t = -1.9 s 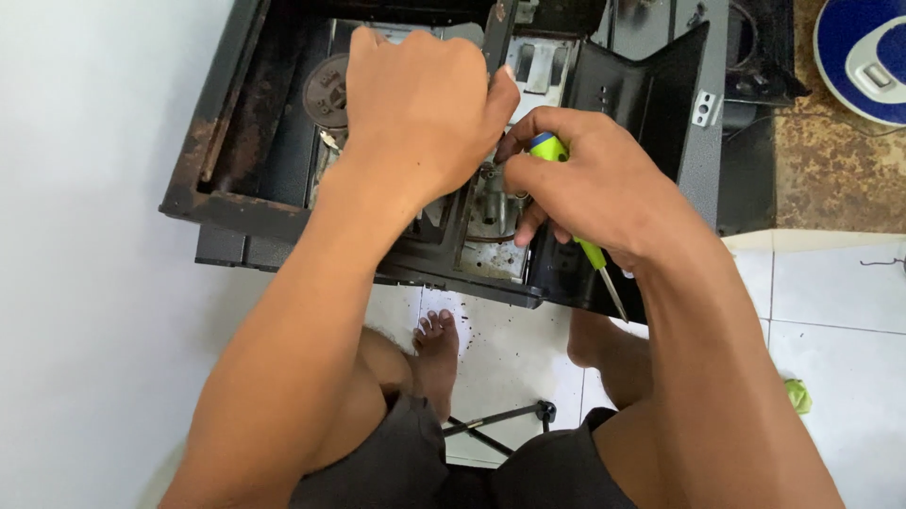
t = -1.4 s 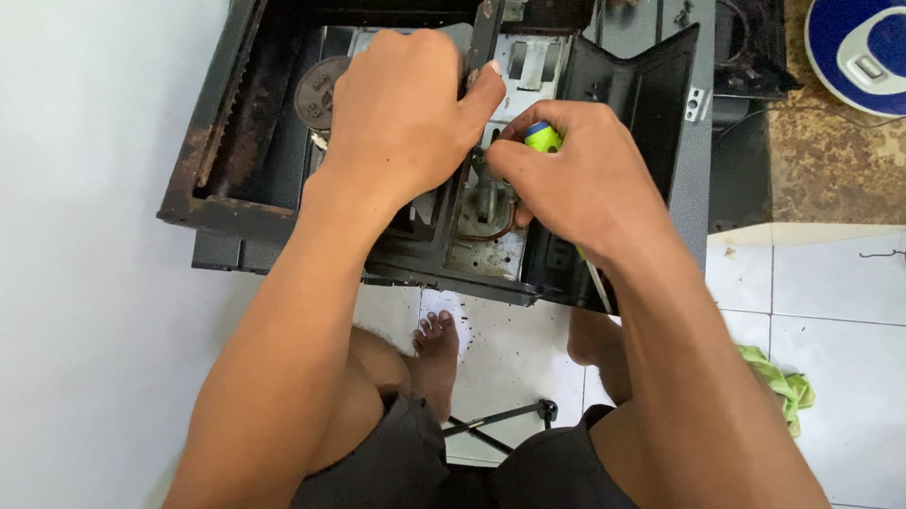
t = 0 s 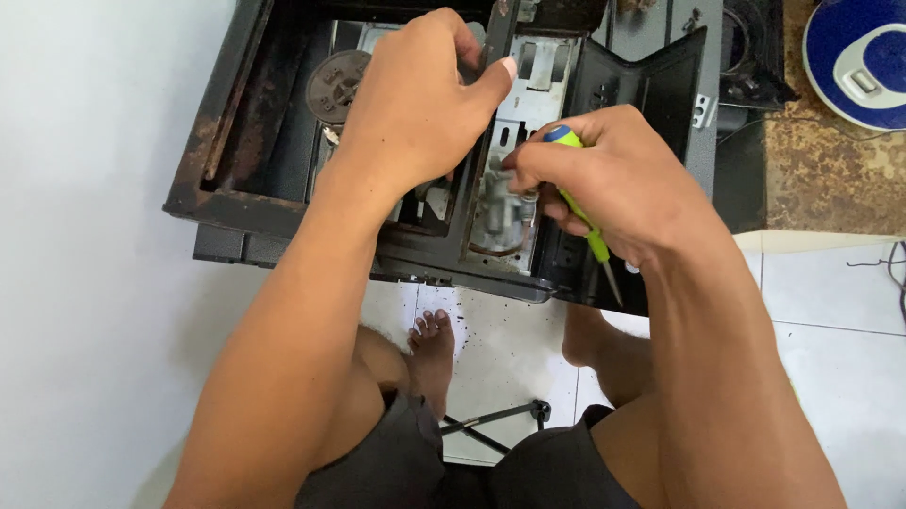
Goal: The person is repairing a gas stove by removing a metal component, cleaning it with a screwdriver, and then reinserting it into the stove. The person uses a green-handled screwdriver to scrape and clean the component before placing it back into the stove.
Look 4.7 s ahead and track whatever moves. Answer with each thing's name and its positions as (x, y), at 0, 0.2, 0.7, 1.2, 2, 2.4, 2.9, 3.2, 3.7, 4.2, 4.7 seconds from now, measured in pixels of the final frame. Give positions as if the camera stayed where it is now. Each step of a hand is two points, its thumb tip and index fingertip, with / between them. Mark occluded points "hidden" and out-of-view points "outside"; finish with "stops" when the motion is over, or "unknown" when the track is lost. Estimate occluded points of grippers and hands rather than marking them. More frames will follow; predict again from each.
green-handled screwdriver: (586, 215) (590, 215) (574, 166) (573, 169) (573, 178) (671, 173) (584, 153) (589, 151) (585, 151) (580, 150) (575, 150)
metal gas valve with copper tube: (504, 201) (507, 202) (519, 196) (516, 204) (520, 212) (568, 171) (540, 181) (545, 181) (553, 170) (546, 190) (546, 184)
left hand: (507, 65)/(471, 78) (509, 62)/(471, 77) (514, 55)/(481, 68) (514, 52)/(477, 64) (509, 53)/(473, 67) (494, 67)/(459, 71) (517, 66)/(483, 70) (519, 62)/(485, 71) (512, 89)/(455, 143) (527, 95)/(458, 151) (532, 86)/(463, 151)
right hand: (516, 173)/(539, 194) (512, 179)/(567, 188) (523, 192)/(531, 210) (533, 178)/(526, 193) (508, 216)/(533, 232) (571, 164)/(560, 145) (538, 178)/(586, 192) (545, 185)/(570, 199) (552, 186)/(599, 192) (562, 187)/(596, 205) (562, 180)/(606, 192)

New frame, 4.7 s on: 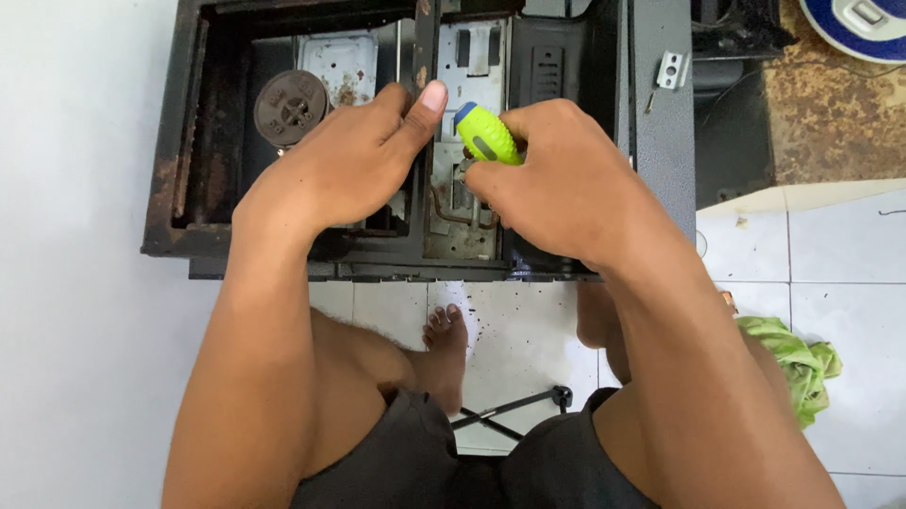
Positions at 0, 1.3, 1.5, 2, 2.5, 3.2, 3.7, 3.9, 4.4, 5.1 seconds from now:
green-handled screwdriver: (495, 147) (506, 153) (510, 144) (522, 149) (528, 143) (518, 136) (527, 141) (521, 143) (536, 165) (521, 182)
metal gas valve with copper tube: (471, 187) (474, 179) (476, 170) (481, 167) (492, 155) (488, 134) (490, 144) (484, 152) (487, 173) (479, 196)
left hand: (440, 88)/(394, 160) (393, 168)/(380, 189) (370, 188)/(406, 171) (348, 192)/(380, 187) (365, 206)/(394, 178) (363, 199)/(421, 146) (347, 190)/(402, 148) (345, 187)/(404, 113) (358, 178)/(403, 154) (383, 164)/(407, 141)
right hand: (491, 180)/(531, 188) (491, 184)/(496, 203) (493, 172)/(491, 177) (488, 169)/(487, 161) (495, 161)/(488, 134) (495, 131)/(488, 113) (504, 132)/(510, 119) (495, 129)/(504, 121) (499, 186)/(482, 149) (479, 222)/(485, 196)

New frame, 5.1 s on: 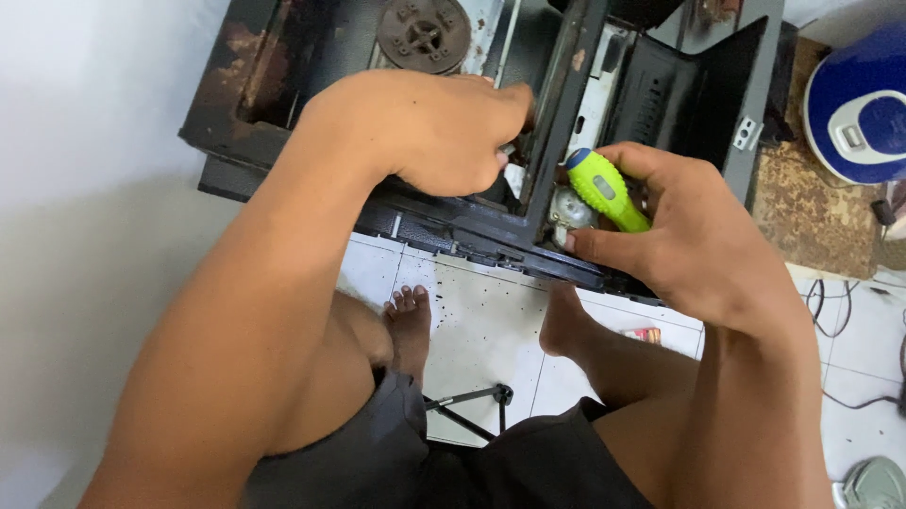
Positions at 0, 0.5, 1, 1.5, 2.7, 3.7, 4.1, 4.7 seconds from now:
green-handled screwdriver: (626, 212) (625, 213) (647, 200) (651, 194) (639, 196) (619, 222) (609, 216) (598, 216)
metal gas valve with copper tube: (572, 212) (569, 213) (586, 207) (605, 212) hidden hidden hidden hidden
left hand: (489, 149)/(501, 129) (475, 145)/(478, 150) (457, 154)/(495, 161) (463, 167)/(509, 171) (466, 168)/(482, 151) (476, 155)/(457, 164) (472, 169)/(473, 168) (482, 155)/(435, 219)
right hand: (566, 238)/(577, 213) (568, 240)/(578, 208) (586, 230)/(580, 175) (608, 222)/(595, 174) (643, 249)/(659, 238) (642, 274)/(647, 276) (640, 274)/(641, 266) (622, 261)/(624, 269)

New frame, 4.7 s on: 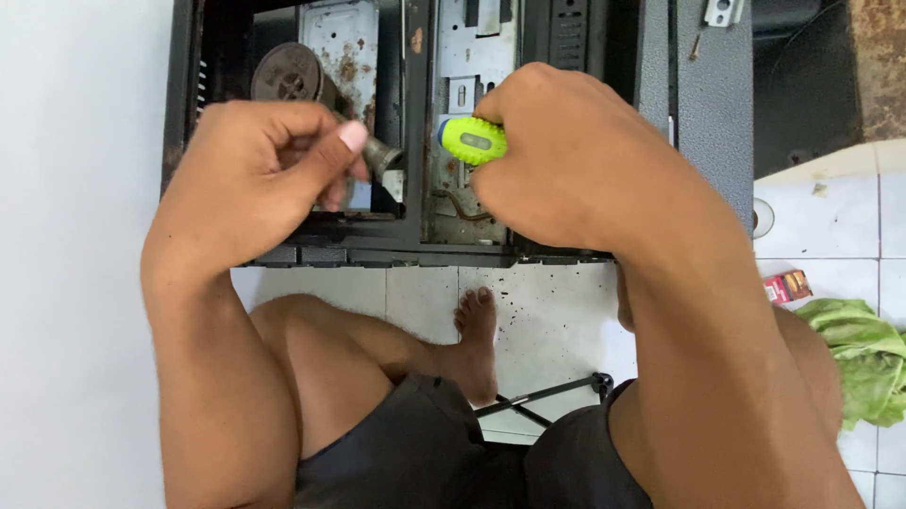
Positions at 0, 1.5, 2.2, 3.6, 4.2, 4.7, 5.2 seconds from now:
green-handled screwdriver: (481, 141) (561, 170) (581, 157) (552, 181) (598, 157) (609, 206) (612, 204)
metal gas valve with copper tube: hidden (512, 197) (523, 182) (503, 210) (541, 177) (553, 214) (557, 216)
left hand: (360, 127)/(341, 199) (366, 164)/(379, 156) (380, 171)/(391, 156) (427, 139)/(434, 150) (423, 178)/(429, 178) (467, 240)/(489, 223) (468, 235)/(469, 225)
right hand: (531, 180)/(535, 188) (525, 226)/(515, 155) (552, 206)/(509, 147) (513, 224)/(500, 175) (537, 197)/(553, 129) (552, 233)/(571, 177) (558, 231)/(573, 175)

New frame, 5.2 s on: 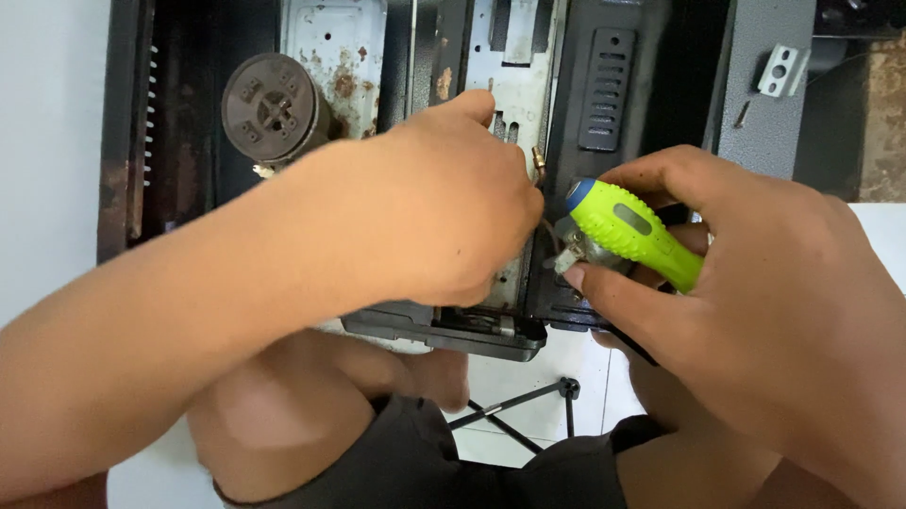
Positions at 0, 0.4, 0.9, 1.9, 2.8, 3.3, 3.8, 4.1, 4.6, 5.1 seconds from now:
green-handled screwdriver: (660, 249) (655, 249) (659, 241) (572, 186) (565, 155) (607, 131) (587, 169) (592, 161) (684, 127) (763, 128)
metal gas valve with copper tube: (583, 249) (581, 250) (593, 255) (557, 223) (546, 209) (552, 188) (535, 201) (540, 194) (526, 190) (549, 181)
left hand: (469, 259)/(468, 240) (444, 226)/(437, 251) (470, 233)/(468, 210) (379, 312)/(398, 323) (371, 280)/(405, 316) (391, 281)/(404, 317) (408, 298)/(370, 263) (549, 280)/(510, 123) (505, 243)/(497, 171) (518, 224)/(524, 162)
right hand: (589, 274)/(610, 201) (590, 275)/(610, 204) (628, 265)/(609, 231) (588, 229)/(656, 234) (585, 199)/(616, 205) (585, 183)/(598, 198) (527, 241)/(556, 164) (536, 227)/(574, 181) (567, 168)/(608, 151) (754, 100)/(755, 149)

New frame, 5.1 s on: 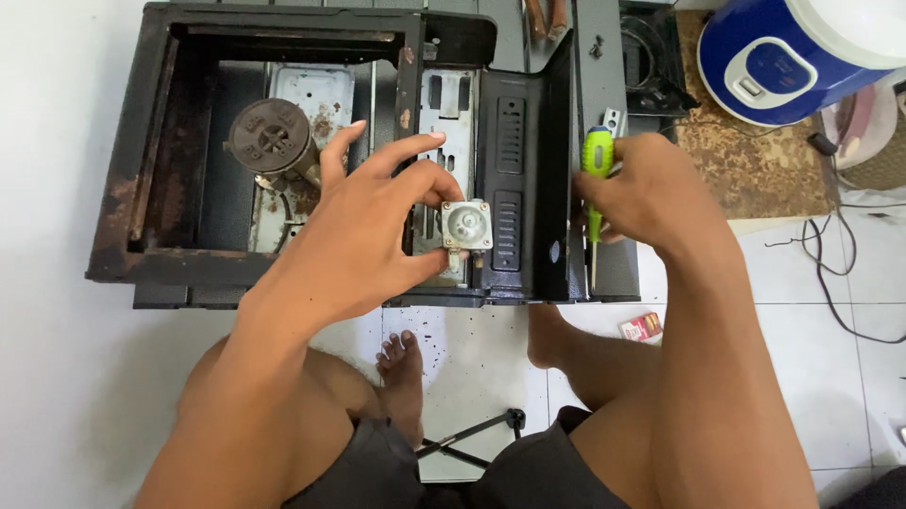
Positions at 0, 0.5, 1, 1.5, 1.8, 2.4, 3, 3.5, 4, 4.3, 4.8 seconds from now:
green-handled screwdriver: (596, 195) (581, 172) (599, 151) (599, 151) (599, 151) (599, 151) (599, 151) (599, 151) hidden hidden hidden
metal gas valve with copper tube: (466, 226) (465, 225) (469, 217) (485, 213) (500, 203) (478, 207) (477, 217) (473, 214) (500, 188) (496, 186) (494, 181)
left hand: (448, 256)/(449, 215) (455, 262)/(443, 217) (454, 250)/(448, 200) (472, 252)/(464, 200) (440, 176)/(434, 169) (428, 165)/(415, 166) (432, 166)/(411, 138) (428, 165)/(407, 142) (439, 204)/(454, 207) (451, 217)/(446, 224) (490, 229)/(446, 194)
right hand: (582, 178)/(590, 206) (585, 190)/(578, 190) (501, 206)/(501, 197) (498, 246)/(477, 190) (511, 222)/(483, 181) (510, 207)/(459, 198) (509, 205)/(448, 208) (511, 203)/(447, 206) (544, 192)/(486, 171) (533, 192)/(490, 157) (529, 177)/(493, 168)

